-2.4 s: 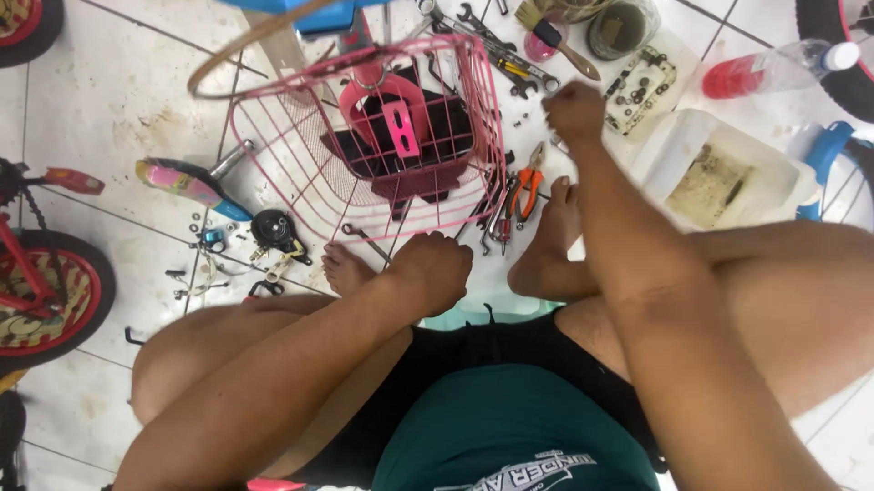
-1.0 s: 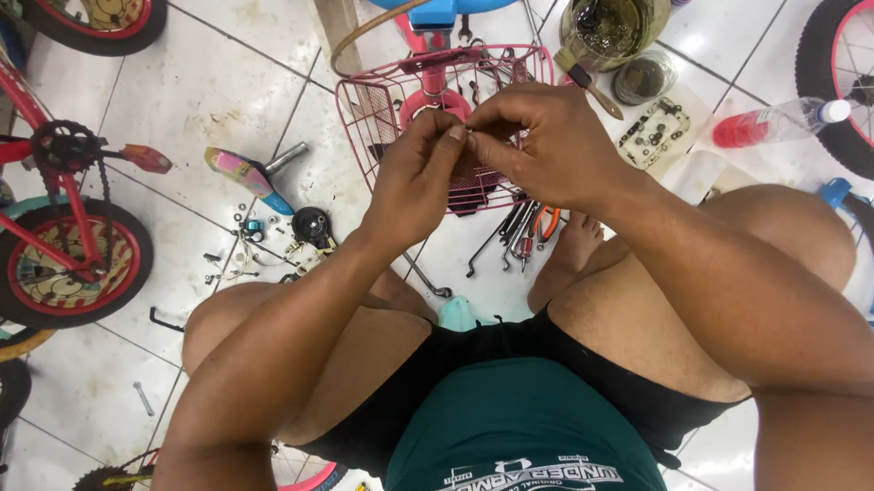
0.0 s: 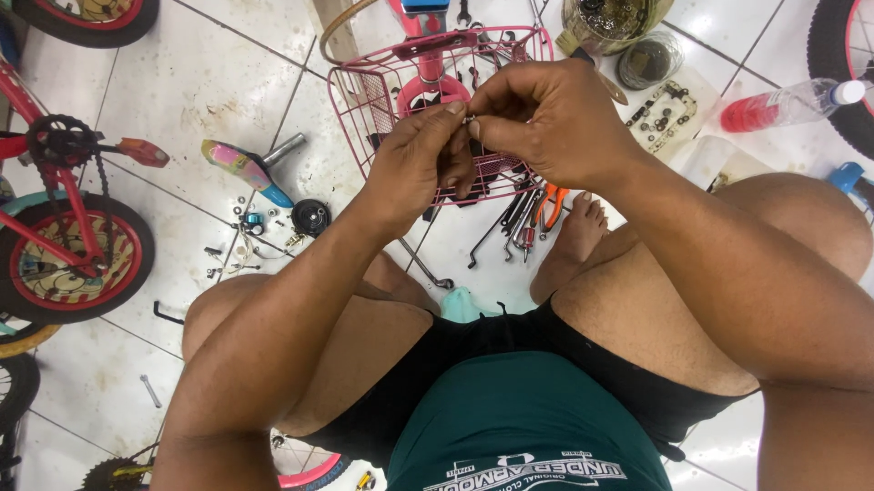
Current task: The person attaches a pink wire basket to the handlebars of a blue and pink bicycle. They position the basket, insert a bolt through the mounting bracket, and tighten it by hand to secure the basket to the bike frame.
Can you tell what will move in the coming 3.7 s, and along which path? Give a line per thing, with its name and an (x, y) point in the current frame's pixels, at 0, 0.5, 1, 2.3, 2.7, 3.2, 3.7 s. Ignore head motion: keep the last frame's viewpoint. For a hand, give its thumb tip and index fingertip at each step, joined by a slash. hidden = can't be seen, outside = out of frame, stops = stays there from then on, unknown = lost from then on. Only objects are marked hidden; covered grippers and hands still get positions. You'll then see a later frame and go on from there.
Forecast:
left hand: (461, 105)/(453, 148) (462, 110)/(463, 150) (459, 103)/(462, 146) (459, 98)/(449, 146) (460, 107)/(465, 117) (461, 95)/(445, 146) (405, 54)/(415, 98)

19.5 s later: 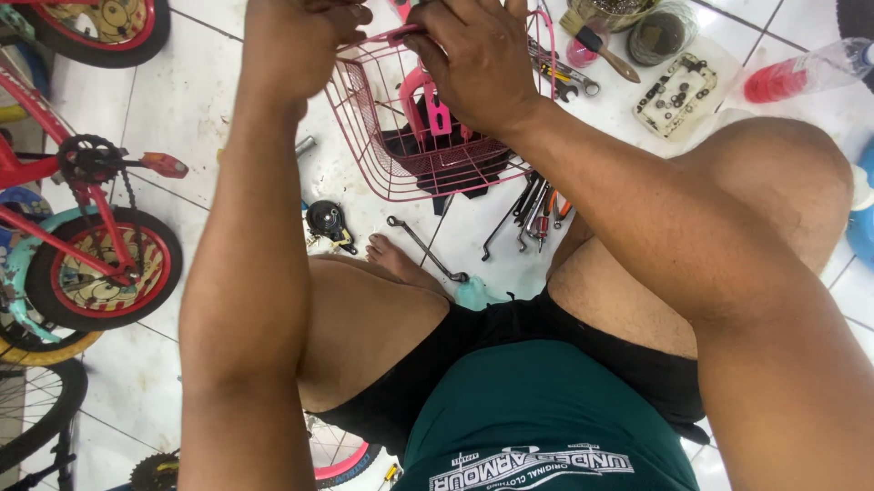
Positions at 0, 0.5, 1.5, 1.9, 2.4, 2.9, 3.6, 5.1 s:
left hand: (356, 18)/(361, 1) (392, 32)/(398, 13) (407, 26)/(400, 18) (408, 26)/(397, 9) (405, 23)/(389, 14) (402, 28)/(404, 20) (405, 22)/(404, 27) (420, 27)/(422, 15)
right hand: (405, 31)/(422, 37) (404, 29)/(416, 19) (403, 28)/(420, 23) (404, 30)/(418, 19) (404, 30)/(416, 20) (403, 28)/(415, 13) (401, 23)/(416, 13) (411, 29)/(430, 20)

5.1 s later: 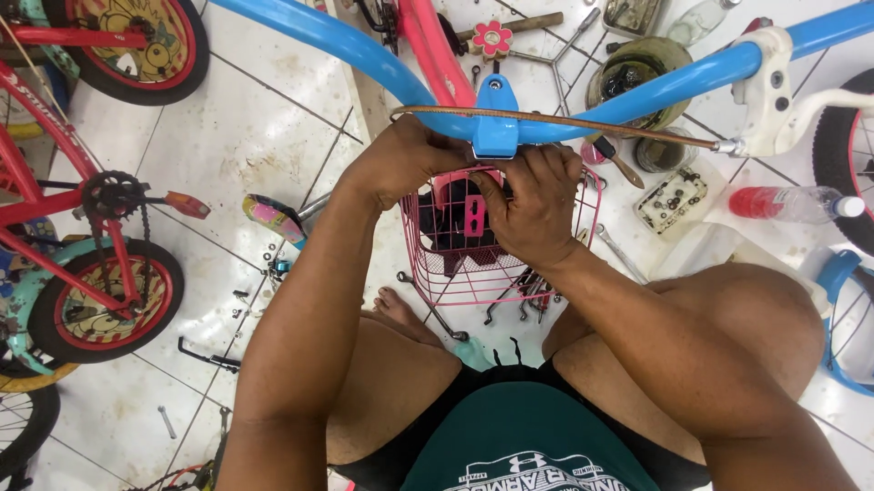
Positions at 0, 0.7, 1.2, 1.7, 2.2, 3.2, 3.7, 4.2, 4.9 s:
left hand: (478, 161)/(478, 148) (483, 155)/(483, 143) (480, 159)/(478, 140) (480, 154)/(482, 136) (476, 157)/(459, 159) stops

